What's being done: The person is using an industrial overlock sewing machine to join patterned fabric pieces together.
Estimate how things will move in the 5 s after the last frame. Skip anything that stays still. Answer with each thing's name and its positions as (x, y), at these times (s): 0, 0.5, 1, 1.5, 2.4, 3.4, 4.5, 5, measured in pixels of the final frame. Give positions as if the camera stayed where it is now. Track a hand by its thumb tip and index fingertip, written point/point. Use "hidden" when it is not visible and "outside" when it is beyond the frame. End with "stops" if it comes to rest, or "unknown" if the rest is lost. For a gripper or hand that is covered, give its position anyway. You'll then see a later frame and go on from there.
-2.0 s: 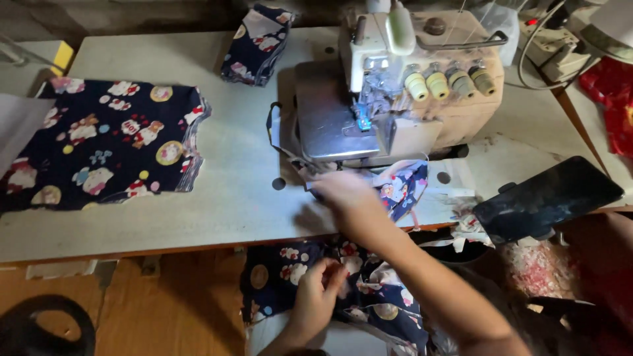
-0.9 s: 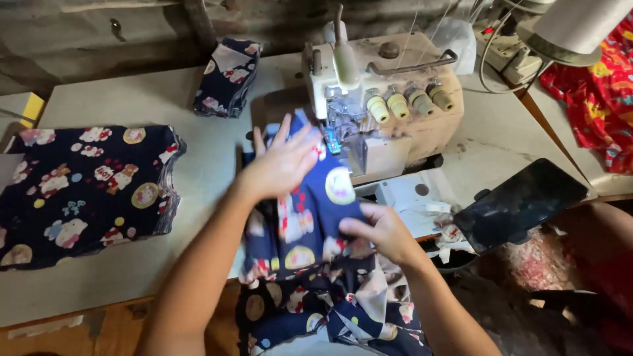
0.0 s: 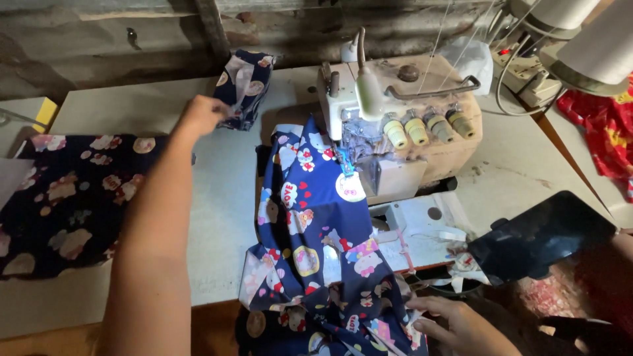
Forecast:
navy cartoon-print shirt: (318, 235) (322, 245) (322, 245) (300, 245) (300, 256) (317, 221) (466, 275) outside
small navy sleeve piece with pale reverse: (240, 89) (229, 117) (341, 265) (341, 235) (308, 180) (300, 133) hidden hidden
left hand: (228, 115)/(229, 111) (264, 103)/(281, 101) (346, 200)/(342, 189) (335, 164)/(323, 156) (292, 212)/(314, 198) (327, 156)/(324, 156) (402, 337)/(410, 315) (148, 272)/(168, 261)
right hand: (416, 321)/(404, 308) (391, 289)/(394, 248) (360, 251)/(367, 254) (368, 232)/(378, 229) (344, 240)/(346, 238) (347, 212)/(340, 203) outside/(630, 268) (570, 284)/(578, 312)

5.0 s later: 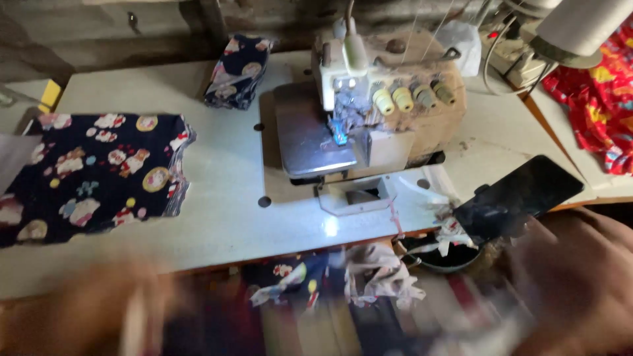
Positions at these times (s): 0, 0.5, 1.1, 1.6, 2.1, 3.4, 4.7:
navy cartoon-print shirt: (336, 321) (310, 200) (252, 215) (245, 196) stops
white sewing thread: hidden hidden hidden hidden (371, 126) (351, 129) (351, 151)
left hand: (159, 217)/(177, 209) (281, 208)/(283, 203) (247, 148)/(246, 153) (301, 120)/(290, 103) (330, 124)/(329, 127) (328, 131)/(323, 131) (327, 125)/(327, 123)
right hand: (536, 221)/(542, 244) (352, 219)/(349, 213) (327, 68)/(325, 67) (314, 47)/(312, 42) (394, 129)/(391, 124) (361, 134)/(360, 129) (429, 245)/(435, 255)

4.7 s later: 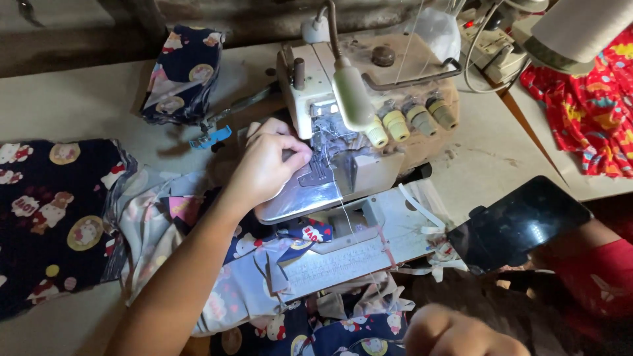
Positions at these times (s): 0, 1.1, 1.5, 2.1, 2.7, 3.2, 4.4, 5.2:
white sewing thread: (344, 208) (314, 159) stops
right hand: (459, 345)/(466, 355) (320, 165)/(319, 174) (320, 166)/(319, 175) (318, 166)/(319, 175) (318, 167)/(318, 173) (319, 167)/(318, 174) (318, 165)/(316, 170) (314, 165)/(315, 173)

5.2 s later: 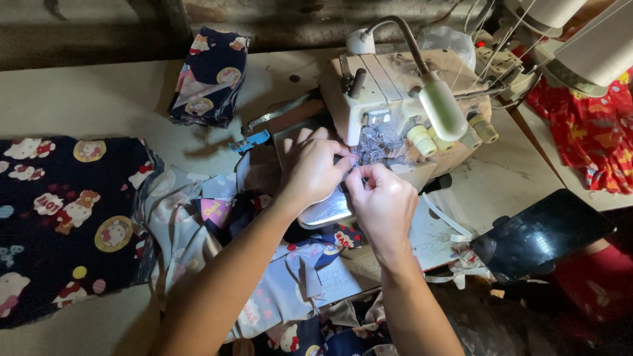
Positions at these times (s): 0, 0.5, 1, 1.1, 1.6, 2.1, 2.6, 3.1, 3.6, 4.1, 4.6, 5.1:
white sewing thread: (357, 162) (378, 183) (369, 175) (367, 173) (360, 167) (361, 167) (363, 165) stops
right hand: (357, 172)/(358, 179) (385, 236)/(377, 236) unknown

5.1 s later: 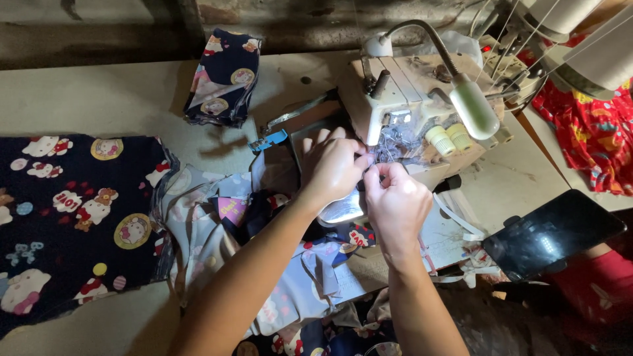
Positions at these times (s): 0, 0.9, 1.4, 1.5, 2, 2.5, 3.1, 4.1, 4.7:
navy cartoon-print shirt: (266, 254) (266, 254) (266, 254) (266, 254) (266, 254) (266, 254) (266, 277) (397, 297) (569, 296)
white sewing thread: (374, 163) (360, 148) (328, 164) (334, 163) (322, 170) (322, 170) (322, 170) hidden hidden
left hand: (366, 160)/(364, 157) (337, 133)/(343, 132) (284, 153)/(288, 159) (289, 155)/(291, 162) (225, 130)/(203, 121) (381, 185)/(378, 178) (238, 273)/(239, 262) (283, 278)/(284, 271) (356, 300)/(342, 292)
right hand: (377, 171)/(376, 176) (385, 173)/(395, 171) (377, 159)/(384, 153) (376, 161)/(377, 160) (413, 132)/(405, 128) (384, 48)/(389, 57) (314, 253)/(319, 247) (513, 244)/(514, 246) outside

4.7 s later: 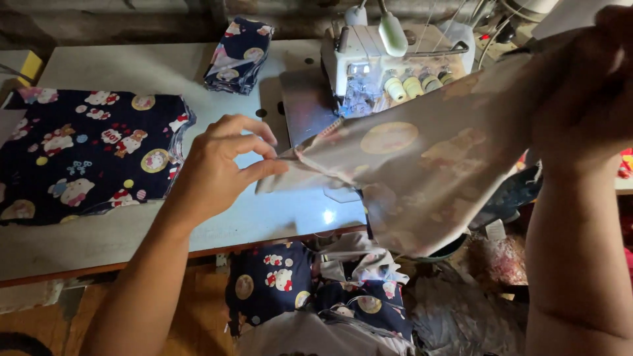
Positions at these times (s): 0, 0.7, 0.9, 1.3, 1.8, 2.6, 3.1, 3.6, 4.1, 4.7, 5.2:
navy cartoon-print shirt: (425, 158) (418, 152) (418, 156) (305, 212) (336, 218) (325, 189) (332, 178) (310, 171) (313, 162) (311, 142) (308, 119)
left hand: (284, 169)/(276, 164) (258, 138)/(263, 128) (272, 152)/(269, 134) (275, 101)/(267, 95) (282, 167)/(298, 182) (339, 173)/(329, 137) (310, 132)/(292, 108) (328, 154)/(325, 130) (351, 146)/(342, 125) (335, 154)/(326, 127) (343, 162)/(350, 146)
right hand: (602, 45)/(597, 18) (575, 47)/(588, 38) (586, 42)/(602, 85) (357, 176)/(362, 125) (363, 178)/(365, 183) (355, 187)/(359, 189) (368, 154)/(370, 165) (353, 182)/(354, 179) (349, 196)/(348, 193) (349, 197)/(358, 211) (418, 168)/(427, 165)

